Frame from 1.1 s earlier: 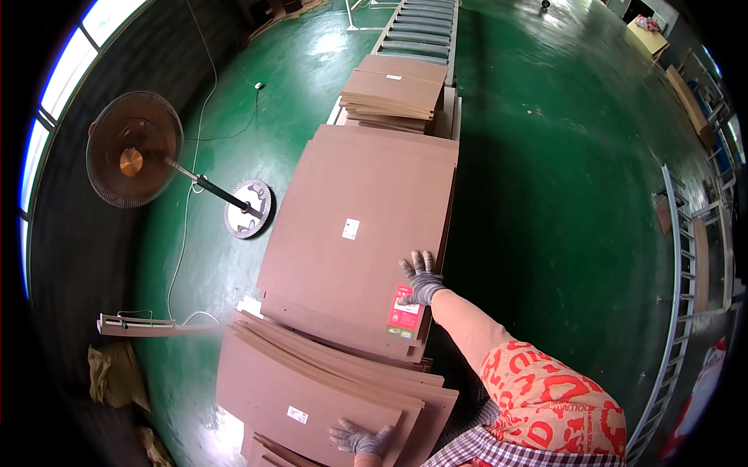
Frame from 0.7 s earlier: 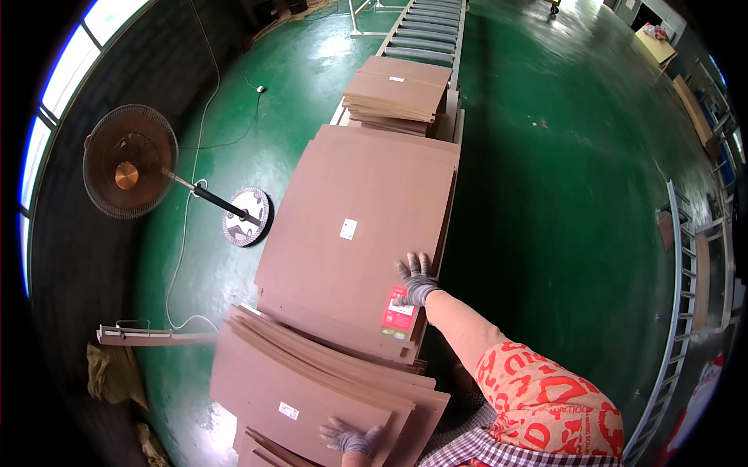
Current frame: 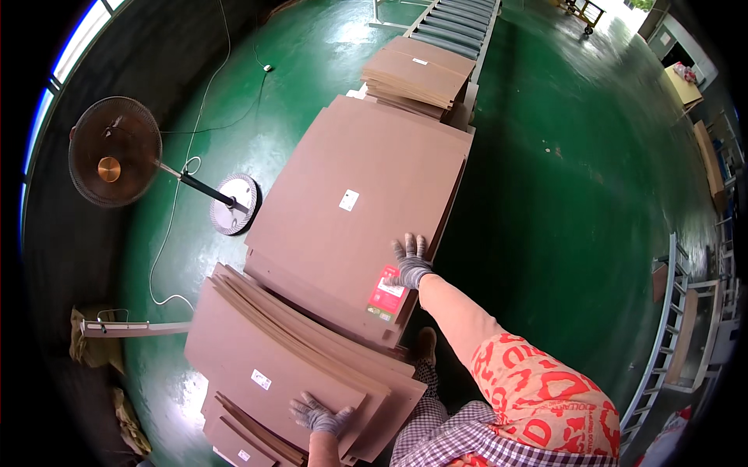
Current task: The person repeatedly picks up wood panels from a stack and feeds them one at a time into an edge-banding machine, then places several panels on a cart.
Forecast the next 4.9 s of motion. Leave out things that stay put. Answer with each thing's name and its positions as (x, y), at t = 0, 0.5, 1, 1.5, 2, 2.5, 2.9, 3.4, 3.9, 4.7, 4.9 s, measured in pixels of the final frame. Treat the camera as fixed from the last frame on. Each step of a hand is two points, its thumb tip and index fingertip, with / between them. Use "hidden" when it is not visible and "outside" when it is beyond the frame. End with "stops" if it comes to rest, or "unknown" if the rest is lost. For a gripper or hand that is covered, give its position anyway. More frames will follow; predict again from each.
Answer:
stack of large brown panels with red label: (356, 210) (398, 165) (424, 115) (443, 74) (457, 46) (464, 25) (472, 14) (476, 5) stops
stack of medium brown panels: (286, 371) (322, 334) (345, 277) (378, 199) (420, 121) (435, 82) (448, 57) hidden hidden hidden hidden
stack of small brown panels: (417, 74) (450, 44) (475, 10) outside outside outside outside outside outside outside outside
left hand: (353, 410)/(299, 396) (403, 375)/(340, 363) (431, 323)/(365, 315) (465, 240)/(400, 230) (500, 153)/(447, 143) (508, 110)/(460, 100) (513, 82)/(470, 70) unknown
right hand: (387, 284)/(397, 242) (432, 236)/(436, 197) (453, 187)/(454, 153) unknown

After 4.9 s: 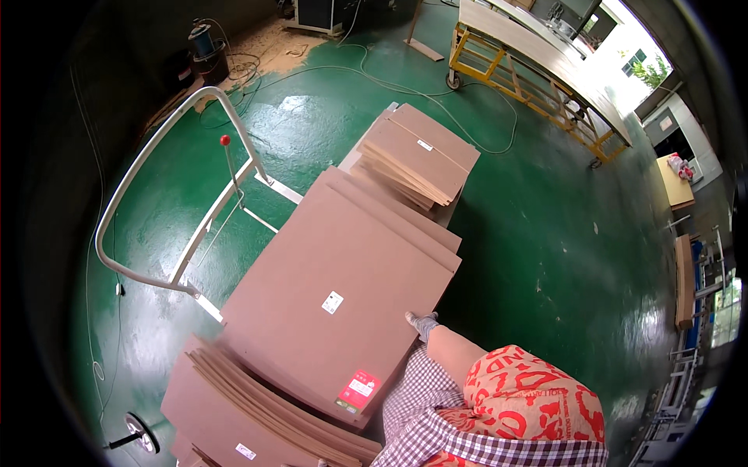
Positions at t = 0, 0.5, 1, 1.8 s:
stack of large brown panels with red label: (337, 299) (351, 278) (356, 264) (330, 280)
stack of small brown panels: (418, 154) (431, 141) (433, 133) (395, 141)
right hand: (405, 315)/(429, 319) (414, 299)/(435, 298) (421, 282)/(444, 283) (243, 173)/(245, 153)

